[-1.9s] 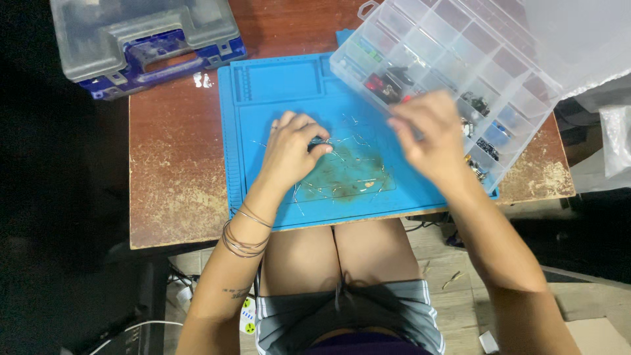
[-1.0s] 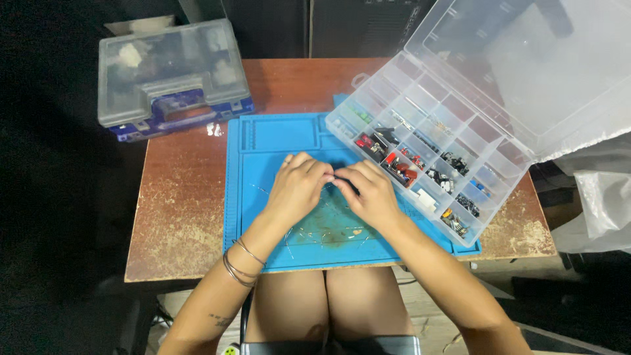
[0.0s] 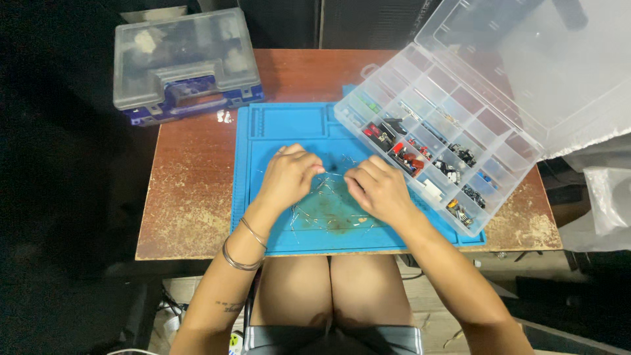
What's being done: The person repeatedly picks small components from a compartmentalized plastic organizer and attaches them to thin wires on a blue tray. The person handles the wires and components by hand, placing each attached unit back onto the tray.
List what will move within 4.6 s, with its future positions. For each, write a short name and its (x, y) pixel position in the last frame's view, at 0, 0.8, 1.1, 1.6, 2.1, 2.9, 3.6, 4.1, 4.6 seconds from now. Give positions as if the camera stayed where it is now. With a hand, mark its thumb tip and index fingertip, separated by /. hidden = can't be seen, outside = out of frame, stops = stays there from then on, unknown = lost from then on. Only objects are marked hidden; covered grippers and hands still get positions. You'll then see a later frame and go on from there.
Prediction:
small diode with thin wire leads: (334, 175) (366, 160) hidden hidden hidden hidden hidden hidden hidden
left hand: (324, 168)/(319, 170) (324, 176)/(320, 176) (320, 178)/(320, 178) (320, 166)/(319, 165) (330, 173)/(322, 166) (318, 175)/(319, 176) (333, 173)/(324, 167) (337, 189)/(336, 179) (331, 168)/(331, 166)
right hand: (345, 178)/(348, 177) (376, 161)/(377, 161) (484, 127)/(490, 127) (460, 118)/(465, 114) (333, 171)/(337, 174) (461, 120)/(460, 118) (336, 171)/(338, 172) (458, 123)/(456, 129) (465, 117)/(462, 111)

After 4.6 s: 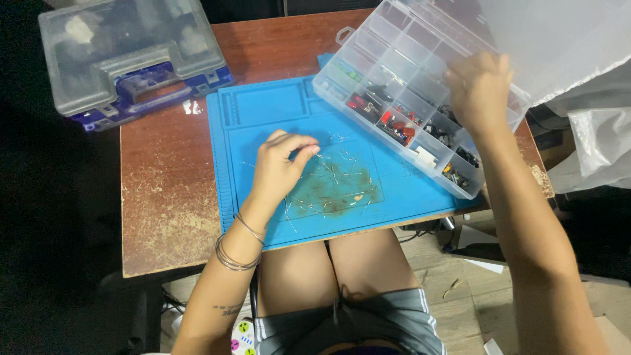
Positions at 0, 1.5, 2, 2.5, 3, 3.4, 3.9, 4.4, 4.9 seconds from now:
left hand: (318, 148)/(317, 145) (306, 139)/(305, 141) (317, 163)/(316, 163) (314, 161)/(312, 163) (314, 163)/(309, 161) (324, 171)/(318, 165) (330, 163)/(323, 153) (333, 173)/(318, 164) (336, 179)/(321, 171)
right hand: (450, 73)/(446, 67) (335, 148)/(339, 155) (470, 89)/(458, 96) (453, 73)/(450, 67) (368, 128)/(366, 123) (334, 154)/(332, 149) (332, 159)/(332, 159) (337, 160)/(337, 164) (345, 159)/(346, 162)

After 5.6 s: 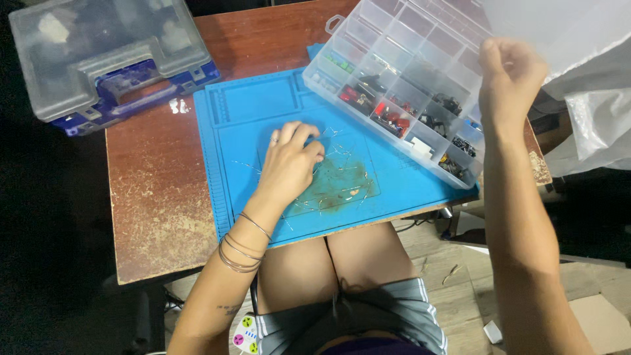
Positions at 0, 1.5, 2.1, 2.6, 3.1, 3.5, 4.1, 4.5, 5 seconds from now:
small diode with thin wire leads: hidden hidden hidden hidden hidden (327, 163) (355, 133) hidden hidden
left hand: (316, 156)/(316, 157) (329, 156)/(324, 151) (318, 157)/(319, 161) (320, 159)/(318, 159) (325, 157)/(320, 156) (327, 160)/(315, 153) (308, 145)/(297, 142) (314, 154)/(303, 144) (301, 138)/(301, 139)
right hand: (490, 41)/(482, 51) (336, 147)/(341, 151) (457, 52)/(457, 49) (453, 60)/(445, 55) (357, 139)/(358, 127) (325, 159)/(327, 159) (366, 129)/(369, 130) (457, 72)/(451, 79) (444, 64)/(442, 58)

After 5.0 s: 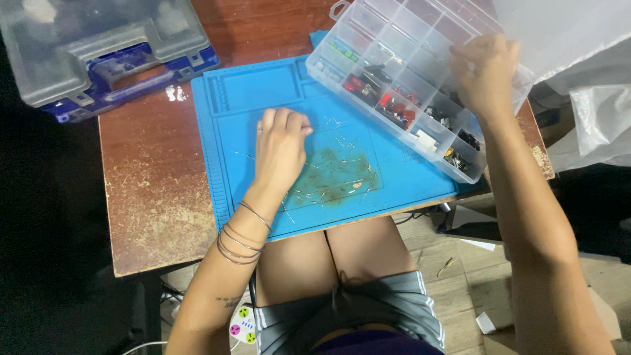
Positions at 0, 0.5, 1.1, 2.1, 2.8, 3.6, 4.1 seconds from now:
left hand: (305, 128)/(305, 129) (326, 139)/(323, 139) (329, 141)/(325, 144) (310, 129)/(317, 127) (239, 98)/(237, 96) (288, 149)/(284, 145) (308, 135)/(299, 133)
right hand: (452, 54)/(450, 49) (325, 142)/(325, 136) (321, 135)/(332, 133) (421, 96)/(419, 104) (449, 46)/(461, 64) (366, 119)/(364, 115) (305, 146)/(308, 125)

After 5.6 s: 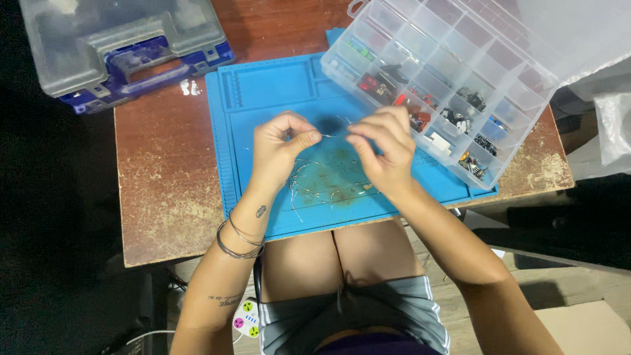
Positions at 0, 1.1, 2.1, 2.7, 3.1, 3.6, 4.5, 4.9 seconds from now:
small diode with thin wire leads: hidden hidden hidden hidden hidden (337, 154) (320, 153) (324, 148)
left hand: (322, 132)/(314, 134) (319, 127)/(314, 123) (323, 132)/(317, 133) (320, 126)/(314, 125) (323, 127)/(320, 124) (339, 155)/(336, 143) (317, 137)/(318, 142) (323, 136)/(322, 140)
right hand: (349, 131)/(348, 128) (353, 129)/(351, 131) (344, 137)/(343, 140) (498, 64)/(490, 74) (475, 69)/(465, 68) (334, 154)/(336, 154) (320, 150)/(319, 153) (323, 146)/(325, 144)

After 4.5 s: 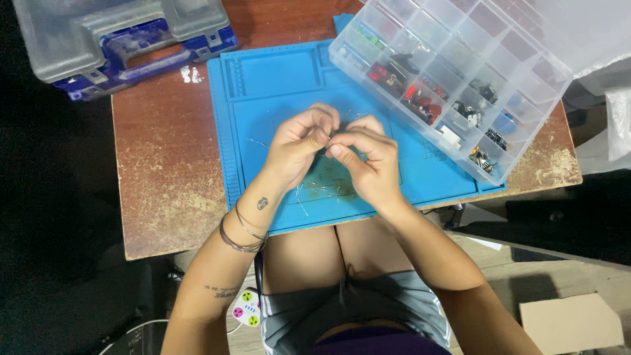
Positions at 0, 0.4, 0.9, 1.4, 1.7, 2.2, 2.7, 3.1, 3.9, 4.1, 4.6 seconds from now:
small diode with thin wire leads: (328, 146) (333, 140) (338, 142) (330, 145) (330, 142) (416, 157) hidden hidden hidden hidden hidden
small diode with thin wire leads: hidden hidden hidden hidden hidden hidden hidden hidden hidden (311, 154) (312, 125)
left hand: (326, 129)/(326, 134) (333, 129)/(331, 132) (337, 135)/(336, 139) (329, 130)/(328, 137) (326, 127)/(326, 134) (326, 165)/(323, 156) (336, 133)/(329, 132) (334, 129)/(325, 122) (311, 158)/(306, 148) (312, 157)/(305, 153) (315, 128)/(309, 120)
right hand: (330, 143)/(328, 146) (333, 139)/(335, 136) (334, 143)/(338, 144) (328, 146)/(332, 149) (333, 147)/(336, 151) (415, 158)/(419, 161) (504, 41)/(485, 52) (404, 101)/(410, 95) (500, 75)/(486, 85) (536, 45)/(525, 56) (497, 45)/(488, 58)

